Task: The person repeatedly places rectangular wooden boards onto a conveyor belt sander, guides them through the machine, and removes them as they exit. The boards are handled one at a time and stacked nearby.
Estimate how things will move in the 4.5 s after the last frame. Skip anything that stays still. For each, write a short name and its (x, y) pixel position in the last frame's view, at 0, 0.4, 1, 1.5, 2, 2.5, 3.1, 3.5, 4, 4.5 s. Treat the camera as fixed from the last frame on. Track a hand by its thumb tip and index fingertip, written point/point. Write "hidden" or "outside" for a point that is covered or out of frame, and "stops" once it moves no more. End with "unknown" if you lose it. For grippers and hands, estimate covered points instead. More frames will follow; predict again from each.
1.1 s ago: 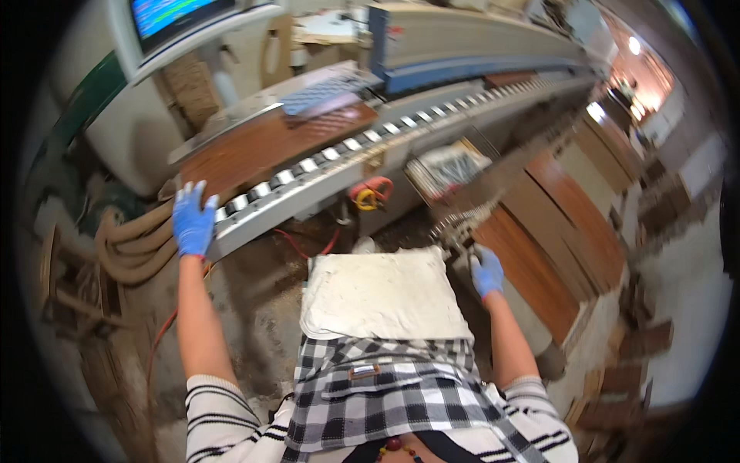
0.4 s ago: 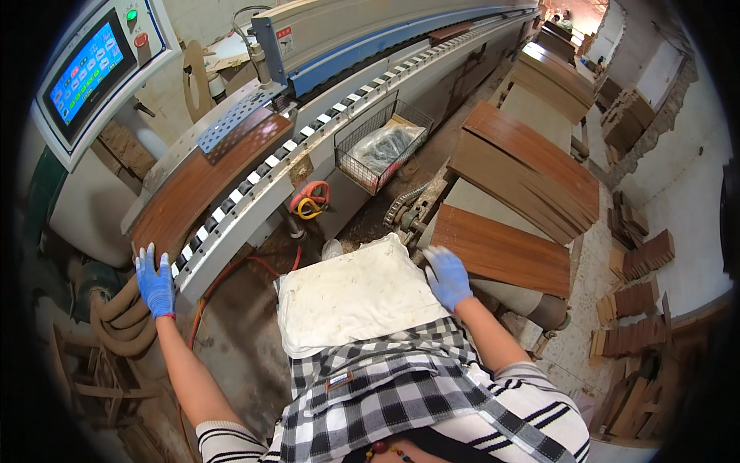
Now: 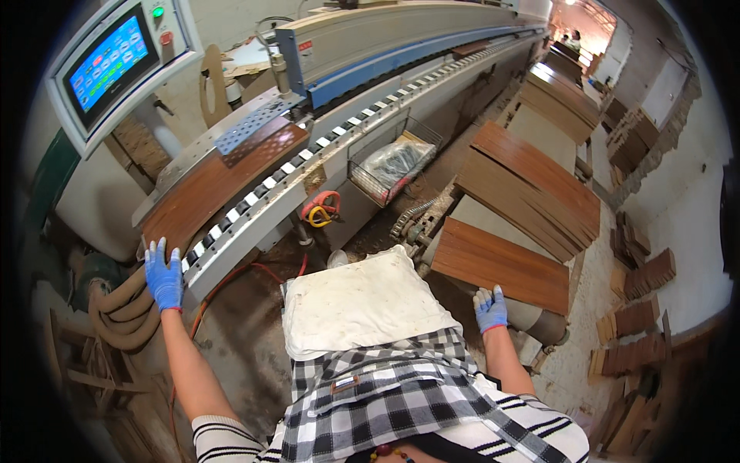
reddish-brown wooden board: (220, 183) (210, 190) (230, 175) (420, 57) stops
reddish-brown wooden board: (503, 264) (484, 276) (479, 272) (301, 253) (211, 240) (214, 190) (216, 189) (213, 189) (218, 190) (209, 191)
left hand: (174, 251)/(161, 238) (168, 264)/(156, 252) (191, 239)/(180, 227) (236, 255)/(211, 226) (195, 311)/(169, 290) (182, 252)/(166, 238) (177, 250)/(162, 237) (178, 253)/(163, 239) (184, 251)/(166, 238) (188, 246)/(170, 236)
right hand: (499, 286)/(488, 291) (516, 292)/(501, 290) (522, 293)/(514, 287) (432, 249)/(425, 246) (250, 237)/(245, 238) (378, 243)/(368, 237) (494, 180)/(499, 162) (477, 157)/(471, 141) (492, 202)/(490, 196) (547, 195)/(529, 198)

